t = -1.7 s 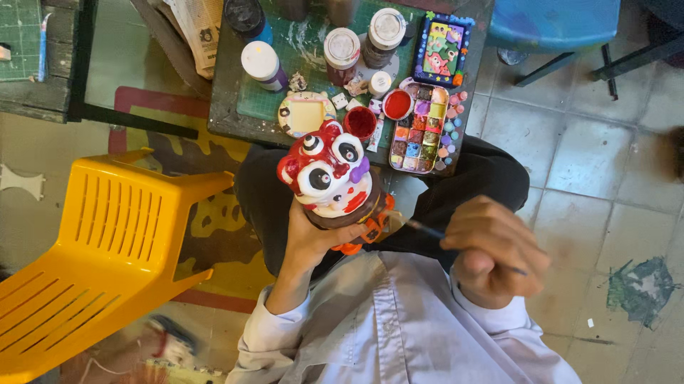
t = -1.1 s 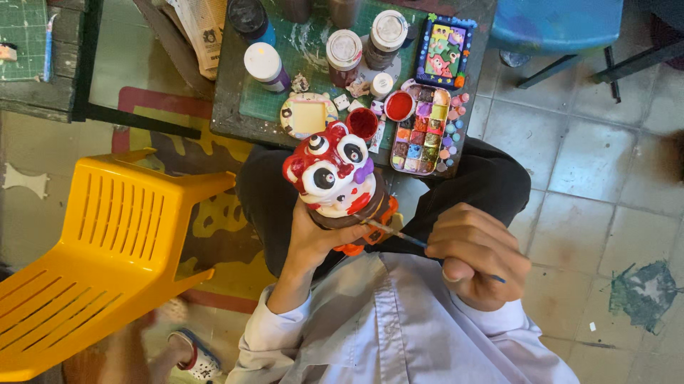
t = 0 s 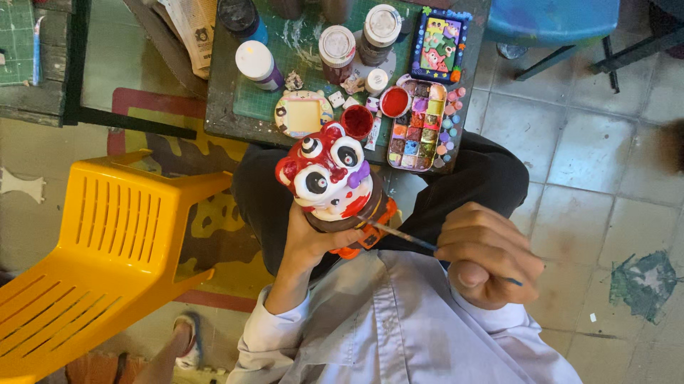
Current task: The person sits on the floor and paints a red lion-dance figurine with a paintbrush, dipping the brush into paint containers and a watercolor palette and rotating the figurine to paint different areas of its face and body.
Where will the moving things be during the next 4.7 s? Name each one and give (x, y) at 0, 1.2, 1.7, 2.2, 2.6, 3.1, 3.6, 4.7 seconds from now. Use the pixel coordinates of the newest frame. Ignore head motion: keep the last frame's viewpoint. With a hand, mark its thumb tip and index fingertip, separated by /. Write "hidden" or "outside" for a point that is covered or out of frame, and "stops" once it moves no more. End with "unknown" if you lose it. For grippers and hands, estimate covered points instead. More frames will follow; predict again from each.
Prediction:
red lion-dance figurine: (336, 186) (342, 172) (342, 162) (339, 159) (336, 159) (333, 159) stops
blue-handled paintbrush: (438, 250) (434, 213) (440, 242) (431, 233) (436, 218) (434, 214) (434, 215) (424, 231)
left hand: (360, 237)/(344, 181) (381, 216)/(331, 164) (381, 197)/(320, 157) (380, 196)/(320, 156) (377, 194)/(316, 154) (375, 194)/(314, 156) (375, 196)/(315, 158) (367, 202)/(320, 162)
right hand: (472, 280)/(457, 244) (480, 220)/(460, 203) (471, 270)/(461, 240) (448, 258)/(441, 230) (461, 231)/(458, 209) (461, 232)/(455, 207) (462, 236)/(455, 210) (448, 254)/(437, 228)

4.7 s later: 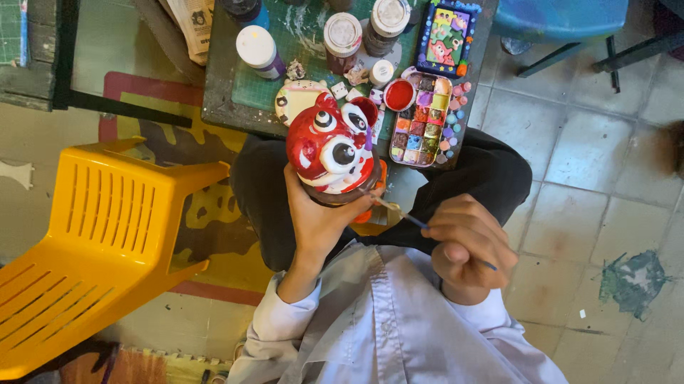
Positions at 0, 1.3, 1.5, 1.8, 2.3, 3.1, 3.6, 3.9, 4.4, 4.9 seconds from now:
blue-handled paintbrush: (430, 229) (434, 225) (424, 230) (415, 235) (430, 234) (422, 232) (418, 236) (424, 232) (420, 232) (432, 235)
right hand: (455, 253)/(443, 225) (458, 251)/(451, 221) (444, 255)/(439, 226) (436, 264)/(430, 234) (459, 264)/(447, 231) (429, 255)/(430, 228) (445, 268)/(436, 237) (447, 257)/(440, 231) (442, 258)/(435, 231) (468, 264)/(451, 234)

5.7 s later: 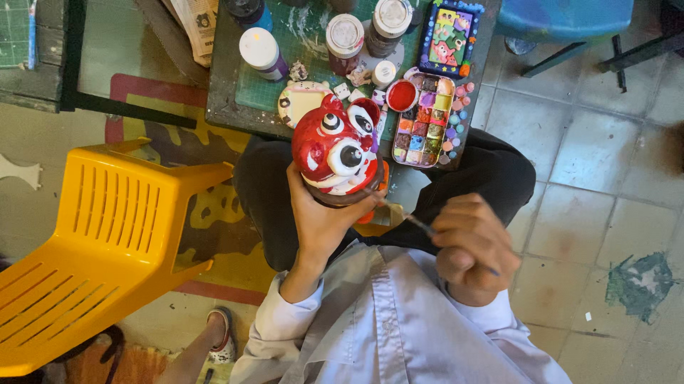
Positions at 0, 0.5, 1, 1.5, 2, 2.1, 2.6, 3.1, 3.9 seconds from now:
red lion-dance figurine: (337, 156) (341, 155) (344, 156) (344, 155) (344, 155) (345, 153) (352, 152) (390, 141) (433, 189)
blue-handled paintbrush: (433, 231) (433, 242) (433, 231) (438, 240) (421, 239) (420, 238) (453, 233) (462, 169) (522, 202)
left hand: (377, 198)/(321, 152) (381, 186)/(305, 146) (383, 188)/(305, 149) (383, 188)/(307, 147) (383, 187)/(306, 145) (383, 185)/(306, 144) (388, 188)/(324, 145) (410, 183)/(386, 122) (430, 237)/(410, 176)
right hand: (459, 257)/(444, 230) (467, 277)/(448, 243) (468, 256)/(451, 228) (470, 270)/(453, 236) (439, 269)/(432, 237) (440, 268)/(431, 235) (498, 262)/(470, 232) (520, 149)/(492, 162) (580, 199)/(538, 217)

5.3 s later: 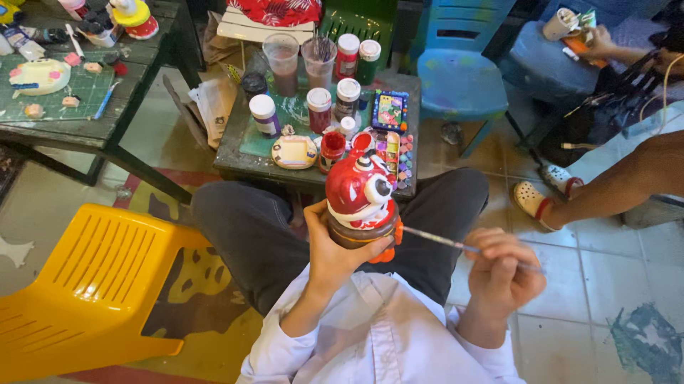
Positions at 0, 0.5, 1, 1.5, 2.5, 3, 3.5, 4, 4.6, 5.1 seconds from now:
red lion-dance figurine: (361, 203) (356, 206) (354, 208) (354, 208) (349, 206) (345, 207) (344, 208) (342, 208) (333, 208) (303, 211)
blue-handled paintbrush: (470, 250) (436, 271) (443, 264) (434, 270) (429, 263) (437, 260) (431, 256) (426, 254) (452, 237) (364, 147)
left hand: (385, 242)/(336, 201) (384, 245)/(328, 202) (383, 244)/(324, 203) (382, 243)/(323, 204) (377, 243)/(321, 205) (375, 242)/(320, 205) (375, 244)/(314, 204) (372, 244)/(312, 203) (361, 239)/(307, 208) (328, 228)/(283, 216)
right hand: (511, 265)/(489, 253) (457, 288)/(448, 271) (466, 277)/(453, 263) (458, 283)/(447, 268) (447, 274)/(438, 262) (463, 273)/(450, 258) (445, 264)/(438, 253) (437, 257)/(429, 249) (493, 234)/(473, 237) (351, 143)/(356, 143)

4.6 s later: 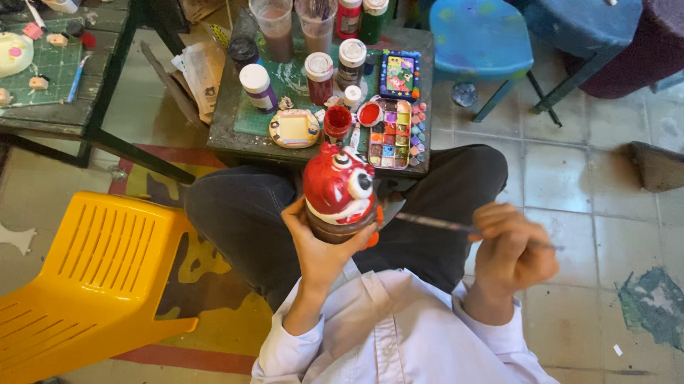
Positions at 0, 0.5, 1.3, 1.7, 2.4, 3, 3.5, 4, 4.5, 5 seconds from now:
red lion-dance figurine: (341, 195) (308, 193) (303, 193) (298, 175) (351, 172) (347, 165) (346, 164) (346, 165) (344, 179) (330, 217)
blue-handled paintbrush: (476, 229) (372, 121) (363, 123) (435, 127) (426, 203) (422, 226) (406, 227) (415, 227) (475, 229) (437, 215)
left hand: (372, 228)/(312, 196) (336, 211)/(287, 199) (329, 210)/(284, 198) (329, 197)/(278, 182) (380, 210)/(320, 169) (380, 199)/(306, 166) (378, 198)/(301, 164) (374, 201)/(304, 167) (360, 216)/(319, 174) (340, 245)/(344, 183)
right hand: (524, 228)/(498, 228) (358, 118)/(362, 117) (349, 121)/(353, 121) (468, 110)/(452, 124) (458, 202)/(441, 197) (452, 249)/(439, 224) (419, 246)/(419, 224) (432, 239)/(429, 223) (533, 255)/(503, 234) (489, 195)/(461, 206)

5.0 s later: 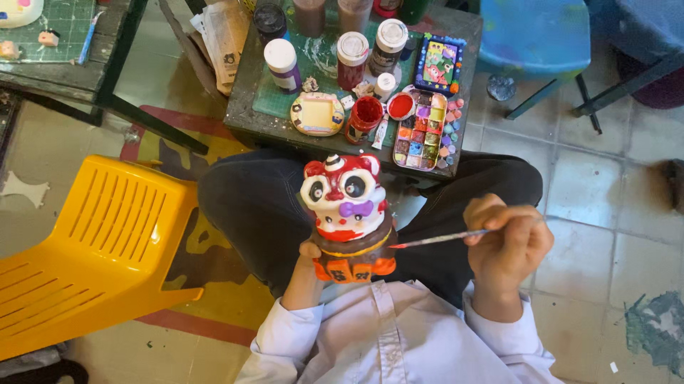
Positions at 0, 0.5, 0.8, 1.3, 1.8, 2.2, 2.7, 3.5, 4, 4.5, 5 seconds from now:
red lion-dance figurine: (347, 217) (348, 225) (348, 227) (344, 232) (342, 238) (339, 240) (368, 209) (399, 184) (397, 182) (379, 169) (374, 169)
blue-handled paintbrush: (465, 235) (440, 226) (442, 226) (463, 221) (423, 225) (434, 220) (440, 215) (455, 202) (449, 202) (428, 204) (408, 216)
left hand: (355, 250)/(365, 180) (359, 248)/(369, 179) (362, 249)/(367, 178) (378, 258)/(362, 178) (386, 260)/(366, 182) (379, 268)/(370, 191) (350, 234)/(376, 188) (367, 210)/(367, 170) (367, 207)/(359, 184) (327, 195)/(351, 176) (321, 198)/(351, 169)
right hand: (528, 225)/(493, 228) (481, 210)/(453, 216) (483, 208)/(455, 217) (514, 205)/(475, 215) (463, 199)/(431, 219) (479, 193)/(447, 213) (479, 190)/(449, 207) (496, 178)/(468, 192) (491, 181)/(463, 191) (477, 191)/(444, 198) (459, 203)/(426, 208)

